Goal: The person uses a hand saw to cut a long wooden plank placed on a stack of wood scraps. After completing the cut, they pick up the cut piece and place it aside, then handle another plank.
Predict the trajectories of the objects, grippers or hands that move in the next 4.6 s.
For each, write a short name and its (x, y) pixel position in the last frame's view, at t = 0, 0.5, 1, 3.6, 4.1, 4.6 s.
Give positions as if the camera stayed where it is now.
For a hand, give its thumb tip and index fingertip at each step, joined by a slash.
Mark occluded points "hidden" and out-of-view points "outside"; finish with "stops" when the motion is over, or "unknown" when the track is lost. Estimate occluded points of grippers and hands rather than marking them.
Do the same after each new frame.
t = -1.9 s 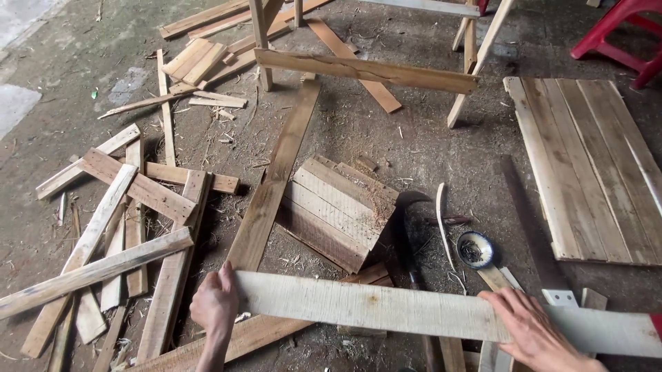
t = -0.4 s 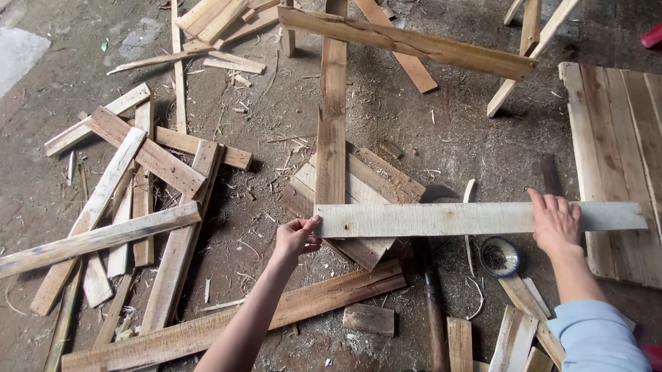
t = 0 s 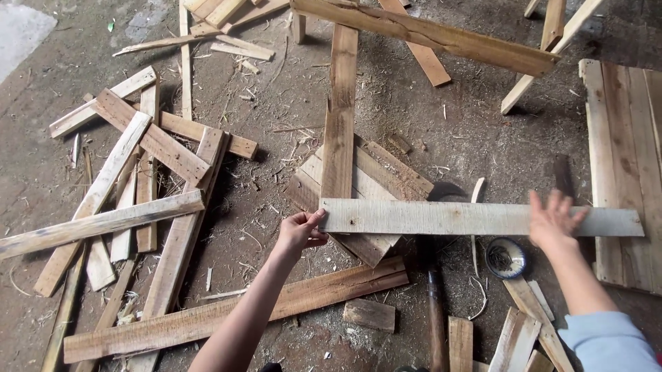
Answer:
whitish wooden plank: (478, 219) (477, 222) (464, 236) (496, 240) (478, 225) (477, 233)
long brown plank with a cracked end: (240, 312) (240, 312) (240, 312) (437, 172) (416, 190) (421, 189)
left hand: (319, 212)/(320, 223) (321, 208)/(323, 214) (308, 218)/(313, 222) (463, 184)/(473, 152) (452, 196)/(455, 171) (276, 143)/(263, 127)
right hand: (553, 236)/(535, 187) (350, 247)/(345, 203) (339, 243)/(324, 202) (339, 233)/(355, 209) (351, 237)/(347, 199) (343, 246)/(333, 203)

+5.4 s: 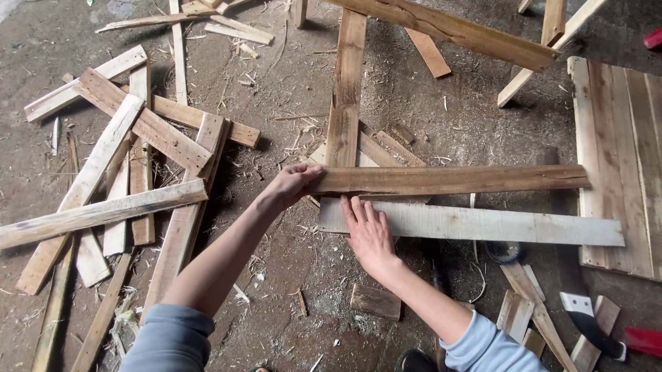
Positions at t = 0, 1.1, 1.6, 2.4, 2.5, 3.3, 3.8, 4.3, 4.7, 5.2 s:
long brown plank with a cracked end: (447, 180) (462, 181) (465, 182) (475, 186) stops
left hand: (319, 167)/(322, 167) (321, 170)/(322, 163) (325, 173)/(321, 165) (329, 177)/(326, 170) stops
right hand: (351, 238)/(344, 195) (363, 232)/(345, 193) (367, 235)/(345, 192) (359, 234)/(349, 190) (358, 233)/(350, 190) (355, 237)/(357, 170) (371, 198)/(363, 158) (398, 198)/(394, 171) (417, 188)/(416, 162) (440, 205)/(439, 171)

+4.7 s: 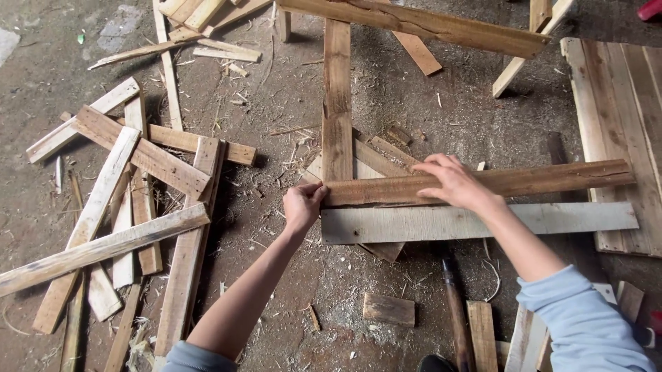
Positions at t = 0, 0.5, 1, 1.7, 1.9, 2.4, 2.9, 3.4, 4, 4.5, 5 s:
long brown plank with a cracked end: (476, 184) (477, 188) (475, 192) (477, 190) (477, 190) (477, 189) (473, 191) (474, 195) (480, 195) (473, 194) (472, 199)
right hand: (416, 194)/(414, 168) (442, 209)/(438, 174) (439, 206)/(434, 175) (441, 209)/(437, 177) (441, 208)/(436, 177) (441, 208)/(437, 176) (437, 209)/(441, 175) (438, 212)/(442, 178) (442, 209)/(450, 177) (593, 229)/(578, 242) (586, 221)/(565, 228)

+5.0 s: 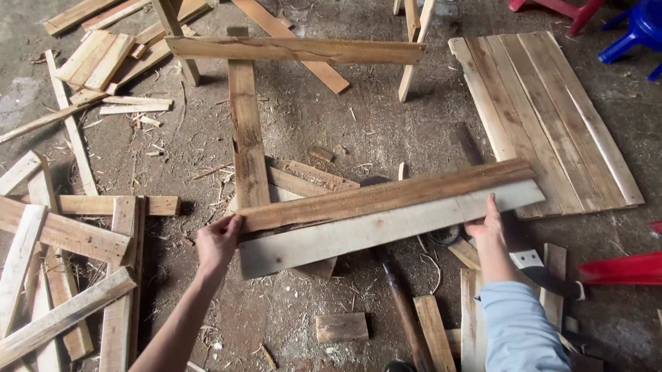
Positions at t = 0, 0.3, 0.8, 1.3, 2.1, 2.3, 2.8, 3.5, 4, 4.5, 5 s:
whitish wooden plank: (395, 225) (369, 223) (371, 215) (375, 210) (401, 222) (405, 222) (423, 244) (403, 242) (407, 236) stops
long brown plank with a cracked end: (387, 195) (361, 191) (361, 185) (368, 181) (397, 191) (398, 191) (417, 213) (395, 211) (399, 205) stops
tan wooden plank with a notched edge: (246, 142) (222, 137) (222, 141) (216, 134) (238, 140) (240, 140) (265, 151) (257, 139) stops
left hand: (240, 216)/(237, 213) (205, 212)/(201, 210) (208, 214)/(205, 210) (209, 214)/(207, 210) (232, 223)/(229, 218) (235, 226)/(231, 218) (257, 234)/(252, 227) (249, 232)/(244, 227) (251, 225)/(245, 222) stops
right hand: (494, 190)/(482, 200) (483, 187)/(470, 193) (475, 179)/(466, 180) (472, 174)/(464, 172) (486, 180)/(485, 188) (491, 180)/(489, 188) (510, 205)/(502, 209) (487, 198)/(488, 215) (488, 197)/(487, 212) (490, 203)/(490, 211) (492, 203)/(494, 209)

